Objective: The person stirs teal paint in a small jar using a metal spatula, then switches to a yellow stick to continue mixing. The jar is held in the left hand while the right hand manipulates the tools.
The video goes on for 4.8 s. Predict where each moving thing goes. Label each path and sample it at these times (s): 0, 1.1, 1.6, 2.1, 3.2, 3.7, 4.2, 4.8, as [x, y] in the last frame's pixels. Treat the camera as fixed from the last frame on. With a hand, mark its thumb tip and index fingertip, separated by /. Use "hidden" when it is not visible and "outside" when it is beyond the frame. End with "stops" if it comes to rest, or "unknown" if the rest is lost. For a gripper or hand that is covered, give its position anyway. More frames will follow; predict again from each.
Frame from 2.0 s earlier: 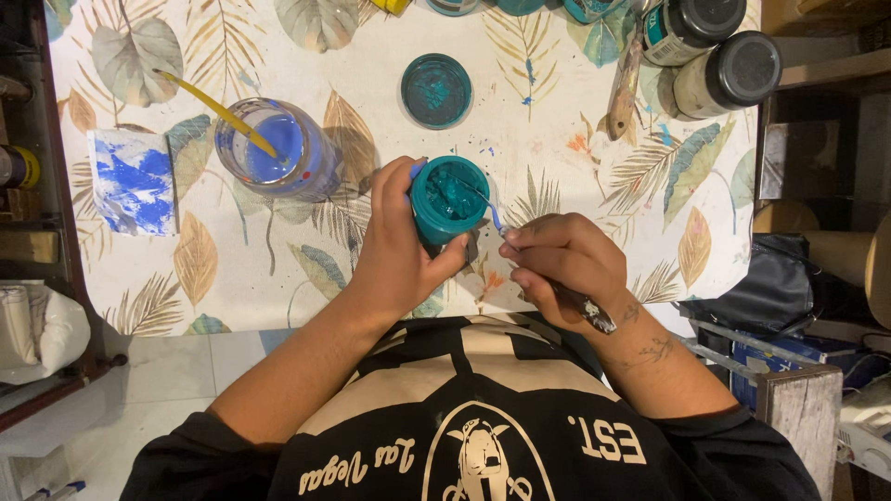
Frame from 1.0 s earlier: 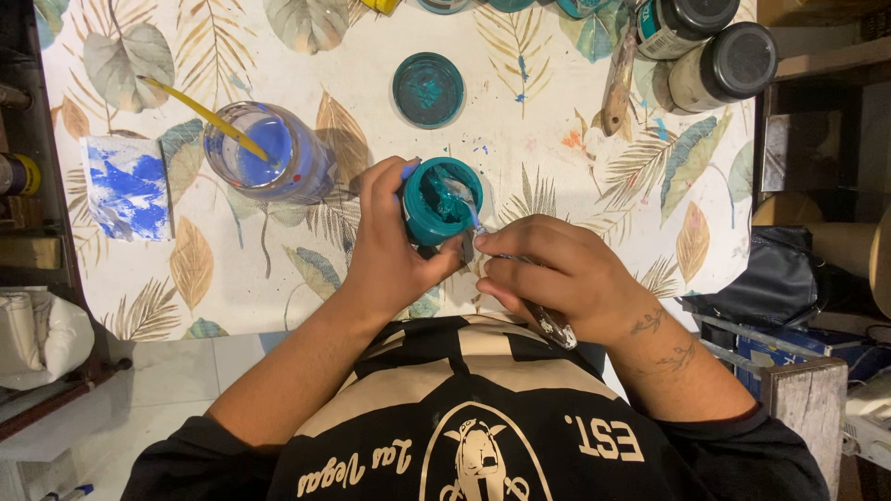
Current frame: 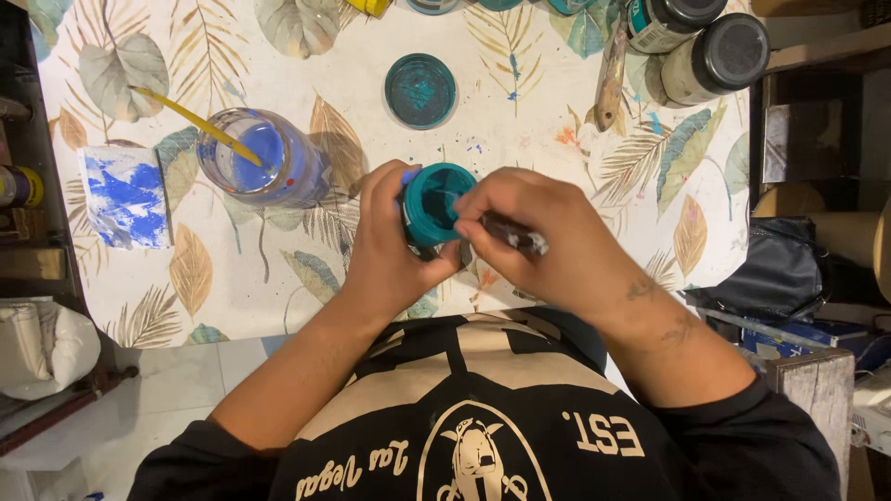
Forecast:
teal paint jar: [439, 206] [443, 204] [453, 214] [463, 222] [450, 219] [451, 221] [442, 215] [438, 220]
metal spatula with dark wooden handle: [484, 223] [472, 274] [495, 283] [541, 257] [518, 268] [524, 273] [505, 278] [502, 282]
left hand: [456, 237]/[413, 171] [460, 238]/[410, 169] [473, 240]/[430, 182] [478, 246]/[442, 186] [483, 249]/[430, 186] [485, 244]/[426, 190] [477, 249]/[415, 181] [470, 260]/[410, 181]
right hand: [461, 230]/[469, 226] [455, 301]/[461, 291] [468, 285]/[482, 284] [521, 242]/[535, 273] [512, 270]/[513, 279] [510, 264]/[517, 274] [485, 284]/[492, 282] [480, 294]/[486, 287]

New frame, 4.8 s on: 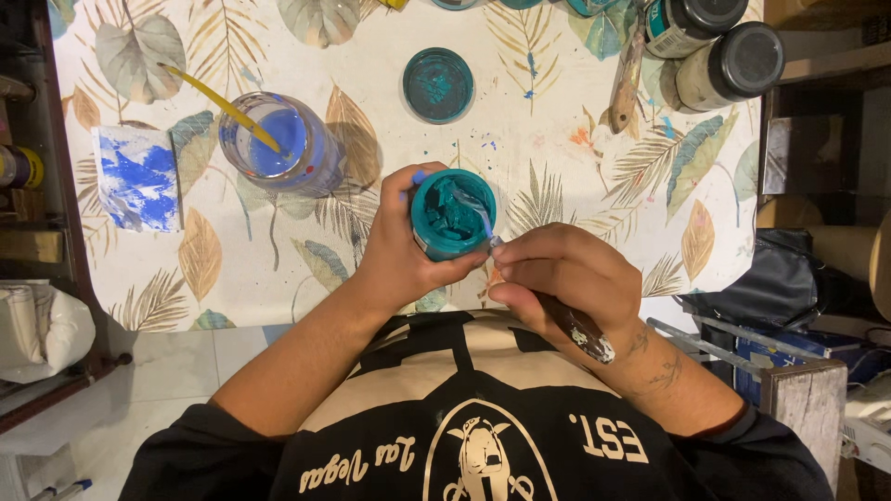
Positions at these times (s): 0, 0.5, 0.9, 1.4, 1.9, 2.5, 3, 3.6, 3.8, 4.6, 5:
teal paint jar: [451, 214] [447, 215] [441, 218] [443, 232] [442, 227] [449, 241] [448, 211] [453, 207] [466, 217] [427, 199] [446, 199]
metal spatula with dark wooden handle: [519, 276] [518, 281] [530, 277] [544, 272] [547, 266] [561, 240] [578, 272] [638, 244] [623, 210] [605, 253] [582, 261]
left hand: [481, 255]/[425, 174] [476, 261]/[431, 173] [472, 268]/[432, 175] [475, 277]/[439, 185] [472, 272]/[436, 181] [478, 286]/[450, 194] [465, 252]/[417, 174] [467, 246]/[434, 165] [476, 245]/[444, 186] [392, 228]/[407, 164] [406, 225]/[420, 155]
right hand: [497, 287]/[502, 280] [505, 303]/[501, 288] [531, 284]/[512, 284] [541, 266]/[528, 288] [553, 261]/[535, 276] [564, 230]/[550, 254] [566, 285]/[557, 275] [698, 259]/[653, 232] [609, 173]/[635, 161] [618, 272]/[594, 254] [569, 254]/[563, 256]

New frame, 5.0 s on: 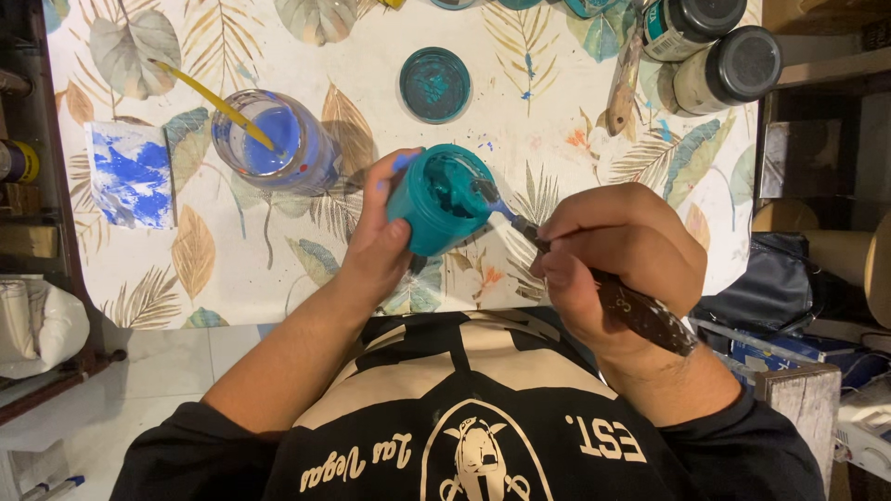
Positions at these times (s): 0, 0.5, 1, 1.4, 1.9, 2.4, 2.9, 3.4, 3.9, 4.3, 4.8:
teal paint jar: [440, 199] [441, 206] [445, 213] [451, 209] [441, 209] [442, 213] [437, 220] [420, 227] [426, 205] [418, 207] [416, 214]
metal spatula with dark wooden handle: [574, 263] [543, 268] [545, 271] [527, 280] [527, 286] [532, 288] [534, 290] [529, 292] [507, 301] stops
left hand: [400, 224]/[415, 155] [413, 244]/[423, 160] [407, 239]/[426, 158] [431, 246]/[434, 162] [406, 238]/[424, 163] [395, 233]/[428, 167] [383, 229]/[435, 174] [365, 209]/[428, 188] [390, 255]/[411, 165] [365, 242]/[413, 178] [351, 221]/[461, 213]
right hand: [560, 255]/[555, 257] [533, 267]/[547, 264] [520, 276]/[533, 274] [507, 295]/[514, 287] [517, 292]/[528, 283] [525, 298]/[532, 291] [532, 302]/[536, 298] [524, 307]/[531, 303] [495, 318]/[501, 305] [495, 315]/[498, 306] [492, 318]/[502, 316]

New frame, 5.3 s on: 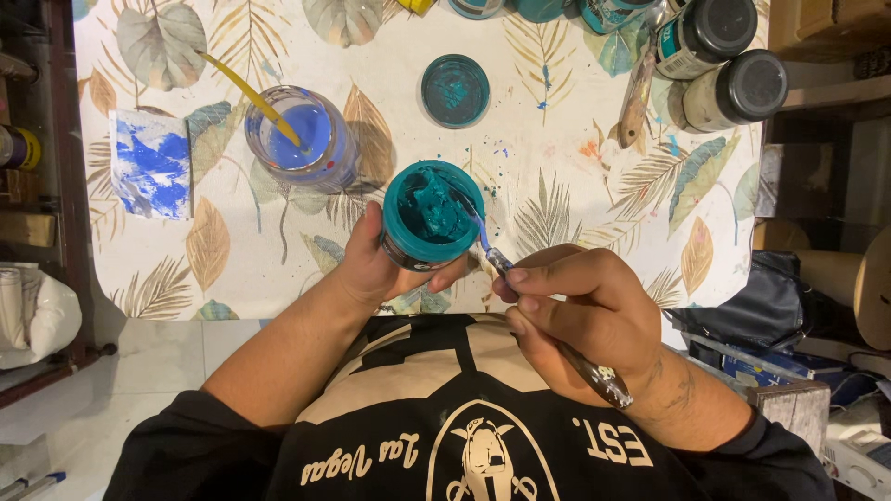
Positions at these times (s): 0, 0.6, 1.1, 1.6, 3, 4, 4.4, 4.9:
metal spatula with dark wooden handle: [529, 298] [509, 310] [520, 293] [490, 300] [508, 288] [532, 263] [544, 272] [539, 273]
left hand: [371, 207]/[475, 221] [368, 185]/[472, 215] [364, 178]/[468, 205] [370, 176]/[462, 223] [366, 178]/[469, 203] [387, 175]/[467, 232] [380, 171]/[457, 153] [375, 207]/[483, 205]
right hand: [521, 309]/[527, 307] [496, 328]/[506, 314] [510, 302]/[514, 296] [484, 318]/[484, 314] [499, 296]/[504, 294] [528, 279]/[527, 265] [534, 279]/[542, 267] [528, 276]/[543, 262]

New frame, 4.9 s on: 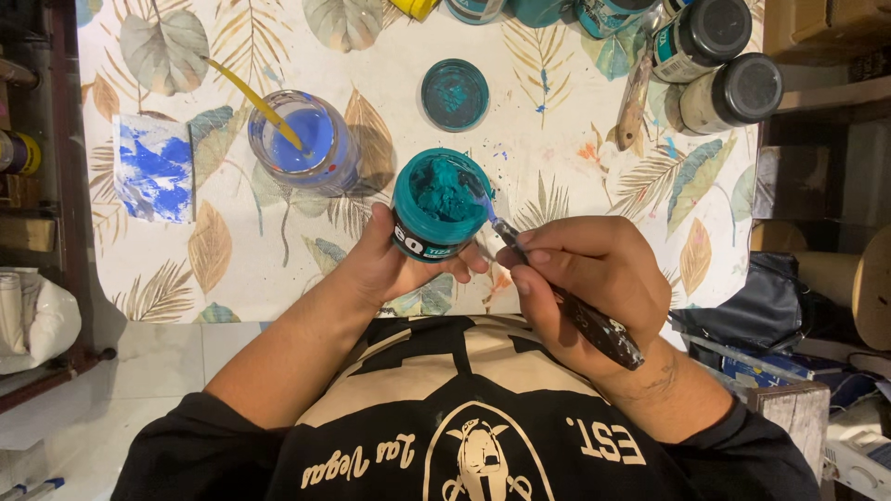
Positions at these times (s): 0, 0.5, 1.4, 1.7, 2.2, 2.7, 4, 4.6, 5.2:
teal paint jar: [440, 205] [434, 208] [423, 217] [433, 212] [432, 217] [435, 218] [438, 226] [447, 234] [453, 226]
metal spatula with dark wooden handle: [539, 273] [540, 274] [517, 285] [527, 302] [565, 278] [532, 305] [520, 297] [538, 273] [561, 260]
left hand: [376, 209]/[483, 207] [369, 194]/[483, 205] [369, 180]/[466, 224] [370, 192]/[485, 212] [377, 191]/[481, 217] [384, 183]/[476, 228] [392, 186]/[476, 230] [408, 189]/[469, 233] [415, 188]/[465, 204]
right hand: [528, 276]/[543, 262] [530, 277]/[540, 267] [507, 298]/[509, 295] [516, 310]/[522, 294] [551, 287]/[554, 267] [523, 326]/[515, 304] [515, 324]/[515, 315] [516, 293]/[525, 290] [528, 261]/[550, 278]

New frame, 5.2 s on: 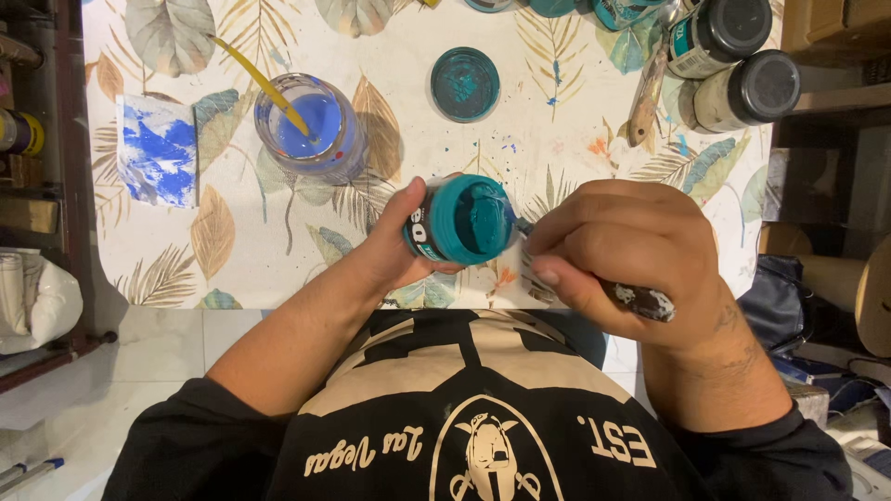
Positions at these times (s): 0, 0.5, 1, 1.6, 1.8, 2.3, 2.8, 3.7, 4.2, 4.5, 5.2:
teal paint jar: [458, 220] [456, 220] [459, 221] [458, 225] [449, 224] [450, 202] [466, 217] [450, 204] [477, 210] [480, 217] [477, 205]
metal spatula with dark wooden handle: [571, 257] [571, 259] [583, 208] [593, 225] [590, 235] [600, 232] [588, 265] [559, 251] [565, 251] [559, 259] [555, 235]
left hand: [421, 180]/[471, 197] [421, 196]/[471, 200] [430, 207]/[458, 209] [430, 229]/[461, 194] [424, 241]/[443, 182] [447, 250]/[414, 162] [478, 252]/[443, 184] [477, 238]/[418, 172] [492, 250]/[468, 163] [496, 251]/[479, 170] [496, 245]/[477, 159]
right hand: [537, 258]/[559, 275] [525, 302]/[561, 265] [551, 196]/[586, 215] [572, 190]/[600, 229] [567, 197]/[584, 239] [564, 218]/[578, 233] [548, 257]/[582, 259] [520, 256]/[542, 253] [526, 244]/[539, 244] [531, 264]/[553, 271] [515, 255]/[535, 250]

